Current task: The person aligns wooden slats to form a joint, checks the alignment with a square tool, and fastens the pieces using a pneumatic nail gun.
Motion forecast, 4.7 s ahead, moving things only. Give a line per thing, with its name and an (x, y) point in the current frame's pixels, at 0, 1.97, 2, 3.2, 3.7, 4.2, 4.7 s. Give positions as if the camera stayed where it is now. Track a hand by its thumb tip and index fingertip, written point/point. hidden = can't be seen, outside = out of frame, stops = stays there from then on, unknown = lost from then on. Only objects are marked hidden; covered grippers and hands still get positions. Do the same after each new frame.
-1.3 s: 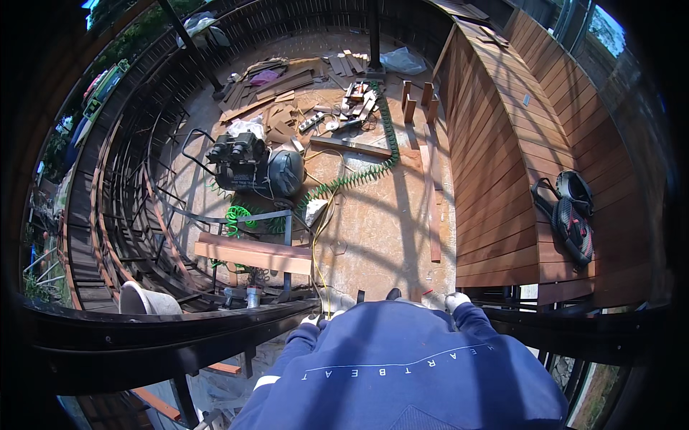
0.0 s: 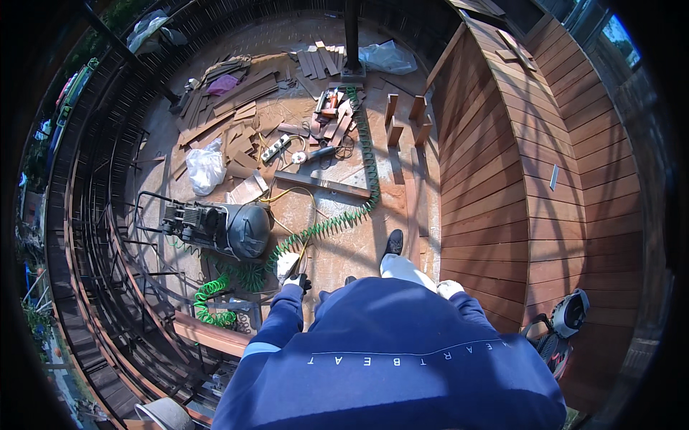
L-shaped wooden corner piece: (395, 134) (379, 135) (375, 134) (367, 124) (365, 143) (371, 154) (371, 125)
L-shaped wooden corner piece: (391, 109) (391, 109) (391, 109) (370, 117) (370, 134) (375, 145) (372, 117)
L-shaped wooden corner piece: (423, 133) (423, 133) (423, 133) (423, 133) (424, 131) (397, 121) (374, 133)
left hand: (303, 275)/(306, 277) (365, 149)/(368, 160) (362, 146)/(366, 158) (344, 116)/(358, 123) (352, 128)/(358, 139) (361, 135)/(359, 150) (369, 120)/(365, 130)
right hand: (437, 287)/(436, 289) (390, 129)/(392, 136) (390, 129)/(391, 136) (397, 117)/(386, 119) (428, 126)/(439, 123) (409, 120)/(405, 113) (397, 124)/(383, 119)

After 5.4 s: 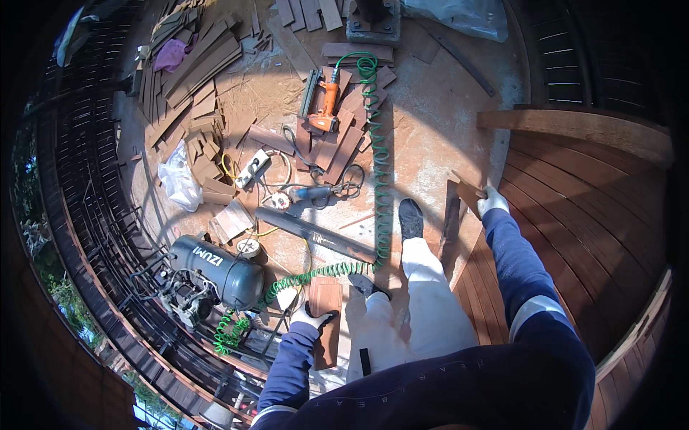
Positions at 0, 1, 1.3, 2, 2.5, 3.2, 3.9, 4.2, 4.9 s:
L-shaped wooden corner piece: (324, 320) (233, 258) (130, 167) (126, 15) hidden hidden hidden hidden hidden
L-shaped wooden corner piece: (326, 321) (182, 205) (151, 170) hidden hidden hidden hidden hidden hidden
L-shaped wooden corner piece: (328, 322) (195, 209) (164, 173) hidden hidden hidden hidden hidden hidden
L-shaped wooden corner piece: (467, 191) (430, 132) (352, 75) outside outside hidden hidden hidden hidden
left hand: (331, 314)/(313, 301) (274, 253)/(269, 249) (174, 175)/(177, 176) (145, 70)/(149, 75) outside unknown
right hand: (484, 197)/(485, 189) (451, 132)/(448, 122) (365, 63)/(370, 57) (298, 8)/(315, 7) outside unknown

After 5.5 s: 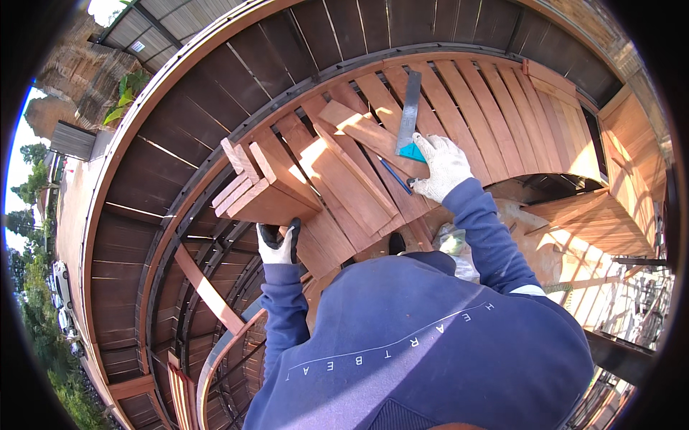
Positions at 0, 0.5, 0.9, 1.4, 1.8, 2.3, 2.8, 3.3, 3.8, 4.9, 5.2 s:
L-shaped wooden corner piece: (243, 181) (239, 178) (239, 178) (239, 178) (239, 178) (239, 178) (239, 178) (241, 174) (246, 173) (245, 189) (234, 163)
L-shaped wooden corner piece: (256, 188) (254, 186) (254, 186) (254, 186) (254, 186) (254, 186) (254, 186) (256, 183) (261, 182) (317, 188) (395, 185)
L-shaped wooden corner piece: (276, 196) (274, 196) (274, 196) (274, 196) (274, 196) (274, 196) (274, 196) (281, 194) (285, 191) (338, 188) (409, 189)
L-shaped wooden corner piece: (350, 181) (350, 181) (350, 181) (350, 181) (350, 181) (350, 181) (343, 179) (413, 137) (322, 176) stops
try square with teal handle: (409, 129) (429, 130) (492, 123) (503, 122) stops
flat wooden slat: (375, 138) (392, 127) (463, 108) (485, 113) stops
blue pencil: (395, 176) (395, 176) (395, 176) (395, 176) (407, 153) (468, 129) (471, 138) stops
left hand: (296, 223)/(272, 208) (290, 242)/(265, 238) (277, 244)/(265, 244) (279, 244)/(269, 243) (279, 244)/(270, 242) (278, 245)/(270, 244) (268, 241)/(258, 236) (247, 214)/(242, 192) (255, 205)/(262, 192) (226, 193)/(233, 178) (199, 149)/(212, 135)
right hand: (417, 177)/(421, 137) (439, 171)/(440, 140) (488, 153)/(496, 131) (433, 158)/(437, 135) (417, 163)/(413, 147) (469, 139)/(474, 127) (378, 200)/(373, 172) (447, 152)/(444, 127) (288, 226)/(286, 136) (324, 216)/(332, 130) (393, 207)/(425, 127)

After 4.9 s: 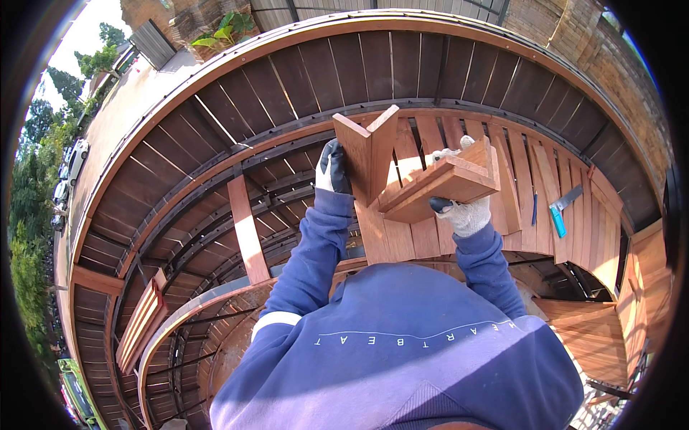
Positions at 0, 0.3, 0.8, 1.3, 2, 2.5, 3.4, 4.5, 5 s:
L-shaped wooden corner piece: (366, 153) (355, 128) (357, 130) (362, 128) (359, 122) (366, 123) stops
L-shaped wooden corner piece: (444, 181) (491, 209) (499, 228) (482, 197) (474, 188) (476, 189) (472, 199) (440, 186) (487, 132)
L-shaped wooden corner piece: (448, 191) (493, 219) (501, 240) (485, 208) (478, 199) (480, 199) (499, 206) (525, 176) (544, 170)
left hand: (337, 148)/(347, 140) (325, 100)/(341, 95) (345, 89)/(366, 94) (369, 131)/(325, 94) (386, 142)/(335, 110) (372, 145)/(317, 117) (447, 226)/(450, 205) (405, 179)/(400, 161) (477, 172)/(460, 136)
right hand: (433, 206)/(462, 146) (485, 224)/(523, 178) (494, 249)/(532, 204) (470, 218)/(500, 176) (463, 205)/(491, 168) (464, 207)/(493, 167) (467, 240)/(475, 180) (521, 163)/(528, 145) (447, 198)/(485, 150)

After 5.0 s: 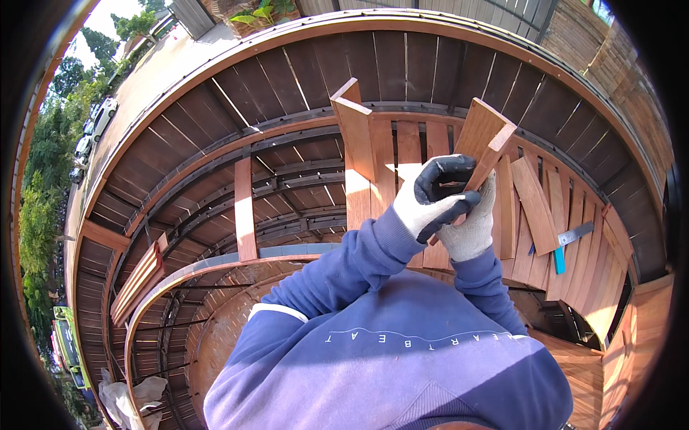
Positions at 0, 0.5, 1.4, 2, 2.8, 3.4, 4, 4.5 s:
L-shaped wooden corner piece: (354, 127) (357, 117) (368, 107) (369, 110) (354, 114) (353, 116) (348, 119) (347, 125)
L-shaped wooden corner piece: (479, 150) (511, 165) (487, 124) (493, 129) (460, 121) (456, 124) (455, 125) (446, 124)
left hand: (460, 191)/(450, 151) (384, 147)/(343, 115) (367, 133)/(361, 104) (370, 153)/(361, 136) (356, 154)/(347, 140) (359, 161)/(349, 152) (357, 165)/(346, 157) (327, 210)/(320, 191)
right hand: (433, 212)/(484, 169) (474, 195)/(504, 175) (474, 157)/(490, 134) (480, 157)/(486, 151) (454, 151)/(460, 142) (447, 164)/(453, 156) (445, 169)/(453, 156) (475, 228)/(492, 206)

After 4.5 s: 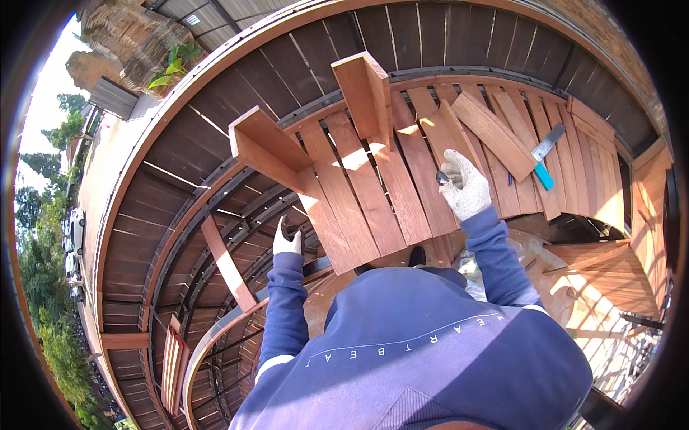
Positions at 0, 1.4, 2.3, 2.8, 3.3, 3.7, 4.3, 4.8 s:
stack of short wooden slats: hidden (497, 333) (497, 333) (497, 333) (501, 328) (501, 334) (498, 389) (463, 337)
left hand: (299, 231)/(285, 216) (319, 263)/(316, 244) (577, 395)/(601, 380) (583, 405)/(592, 398) (588, 377)/(599, 363) (588, 371)/(600, 355) (563, 384)/(586, 363) (472, 356)/(463, 330)
right hand: (441, 185)/(448, 155) (396, 388)/(399, 385) (455, 401)/(456, 401) (482, 346)/(491, 343) (488, 338)/(493, 336) (483, 341)/(484, 341) (480, 399)/(488, 385) (457, 369)/(472, 345)

